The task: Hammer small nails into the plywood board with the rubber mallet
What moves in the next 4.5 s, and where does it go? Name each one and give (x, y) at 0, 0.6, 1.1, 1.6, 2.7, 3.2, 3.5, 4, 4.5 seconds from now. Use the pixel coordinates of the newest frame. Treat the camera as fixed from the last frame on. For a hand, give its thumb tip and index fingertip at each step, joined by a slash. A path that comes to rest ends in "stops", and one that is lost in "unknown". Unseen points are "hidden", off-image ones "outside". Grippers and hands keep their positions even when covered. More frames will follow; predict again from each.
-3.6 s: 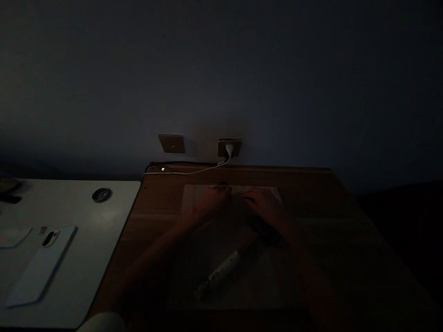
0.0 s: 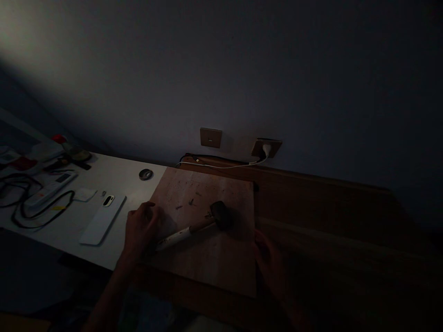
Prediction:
rubber mallet with black head and white grip: (193, 230) (257, 255) (262, 258) (315, 273) (327, 279) (331, 280) (333, 266) (319, 257) (319, 260)
square plywood board: (204, 226) (251, 241) stops
small metal nail: hidden hidden hidden (265, 206) (291, 205) (293, 207) (295, 207) (290, 203) (291, 203)
left hand: (158, 209)/(155, 206) (208, 220)/(211, 212) (239, 217)/(243, 220) (259, 214)/(265, 210) (286, 208)/(287, 212) (286, 209)/(293, 210) (286, 210)/(294, 203) stops
right hand: (255, 241)/(252, 231) (327, 265)/(326, 259) (256, 251)/(249, 250) (304, 261)/(306, 262) (314, 261)/(314, 247) (318, 259)/(312, 250) (319, 245)/(314, 237) (307, 240)/(305, 231) (308, 243)/(306, 234)

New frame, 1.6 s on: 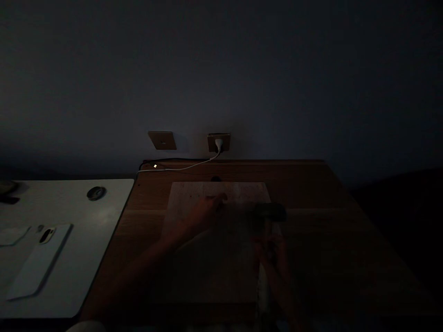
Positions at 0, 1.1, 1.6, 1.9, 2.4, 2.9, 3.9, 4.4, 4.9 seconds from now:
rubber mallet with black head and white grip: (266, 251) (281, 251) (284, 251) (282, 239) (272, 234) (272, 237) (282, 251) (282, 250) (263, 237)
small metal nail: (226, 199) (250, 193) (252, 194) (254, 193) (249, 190) (249, 191) hidden hidden hidden
left hand: (221, 208)/(227, 203) (246, 197)/(248, 199) (246, 197)/(253, 197) (247, 198)/(253, 190) (246, 199)/(252, 187) (247, 200)/(252, 189) (236, 196)/(242, 195) (236, 196)/(242, 196) (236, 197)/(242, 187)
right hand: (258, 242)/(264, 242) (269, 238)/(272, 225) (272, 236)/(272, 228) (270, 224)/(271, 216) (261, 222)/(264, 213) (262, 225)/(265, 216) (272, 236)/(273, 229) (272, 236)/(274, 229) (254, 221)/(255, 213)

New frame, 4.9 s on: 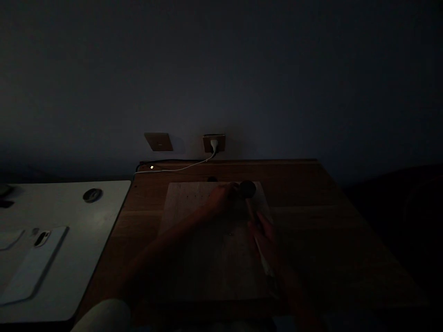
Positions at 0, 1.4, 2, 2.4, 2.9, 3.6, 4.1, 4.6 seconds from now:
rubber mallet with black head and white grip: (258, 234) (265, 243) (260, 242) (248, 232) (252, 235) (256, 238) (260, 237) (259, 235)
square plywood board: (217, 235) (217, 235) (217, 235) (217, 235) (217, 236) (217, 224) stops
left hand: (232, 197)/(238, 187) (222, 194)/(228, 193) (224, 197)/(228, 196) (223, 198)/(228, 185) (208, 268)/(222, 238) (213, 252)/(222, 222) (214, 193)/(215, 193) (215, 188)/(216, 189)
right hand: (249, 220)/(251, 212) (254, 231)/(257, 223) (249, 229)/(253, 220) (237, 220)/(239, 212) (240, 223)/(244, 215) (245, 223)/(249, 216) (250, 225)/(255, 217) (249, 223)/(254, 215)

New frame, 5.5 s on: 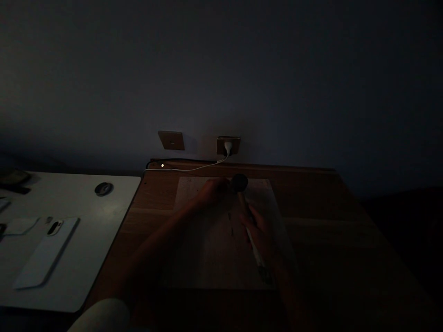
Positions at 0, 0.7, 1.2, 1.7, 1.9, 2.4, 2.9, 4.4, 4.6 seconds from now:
rubber mallet with black head and white grip: (251, 227) (246, 227) (259, 232) (259, 237) (259, 238) (246, 230) (237, 226) (242, 231) (239, 230)
left hand: (224, 192)/(229, 186) (223, 196)/(225, 189) (228, 220)/(231, 218) (214, 187)/(219, 187) (215, 191)/(221, 189) (215, 191)/(220, 186) (214, 191)/(219, 182) (209, 189)/(212, 189) (211, 191)/(214, 191)
right hand: (239, 214)/(237, 208) (236, 214)/(236, 211) (248, 216)/(250, 215) (250, 222)/(249, 222) (249, 222)/(249, 221) (235, 216)/(236, 211) (225, 213)/(224, 206) (230, 217)/(233, 211) (227, 216)/(230, 210)

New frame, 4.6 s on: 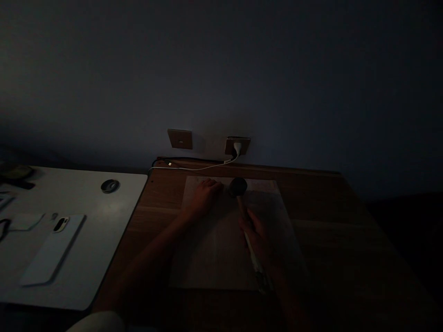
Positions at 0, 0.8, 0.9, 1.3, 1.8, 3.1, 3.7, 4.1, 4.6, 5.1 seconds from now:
rubber mallet with black head and white grip: (248, 231) (236, 227) (237, 229) (239, 227) (269, 230) (245, 230) (230, 226) (229, 225) (232, 228) (241, 229)
small metal nail: hidden hidden hidden hidden (213, 215) hidden hidden hidden (210, 201) (205, 188)
left hand: (218, 191)/(221, 191) (214, 191)/(219, 182) (213, 191)/(219, 181) (215, 193)/(219, 180) (242, 236)/(243, 235) (212, 190)/(215, 189) (208, 192)/(214, 181) (207, 192)/(213, 178) (206, 209)/(210, 203) (201, 196)/(205, 194)
right hand: (237, 217)/(238, 210) (226, 213)/(230, 204) (226, 213)/(230, 204) (228, 213)/(228, 206) (260, 213)/(262, 220) (235, 216)/(234, 212) (219, 212)/(218, 209) (218, 212)/(218, 208) (221, 213)/(222, 207) (230, 214)/(230, 210)

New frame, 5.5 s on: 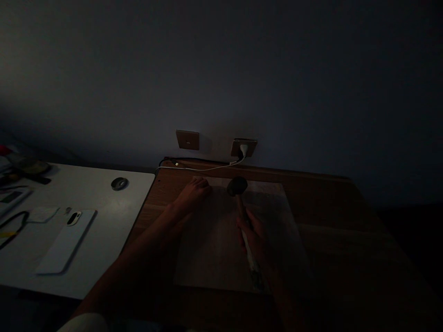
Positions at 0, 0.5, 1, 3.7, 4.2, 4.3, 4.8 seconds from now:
rubber mallet with black head and white grip: (245, 231) (234, 227) (228, 223) (297, 234) (254, 229) stops
square plywood board: (237, 230) (237, 230) (237, 230) (283, 225) (248, 222) stops
small metal nail: (210, 188) (211, 186) (208, 184) hidden hidden (227, 186) hidden
left hand: (208, 193)/(210, 194) (208, 191)/(212, 187) (208, 192)/(211, 180) (232, 241)/(245, 227) (211, 199)/(216, 193) (217, 189)/(222, 185) (220, 184)/(225, 182)
right hand: (236, 216)/(235, 214) (224, 214)/(222, 211) (217, 210)/(216, 206) unknown

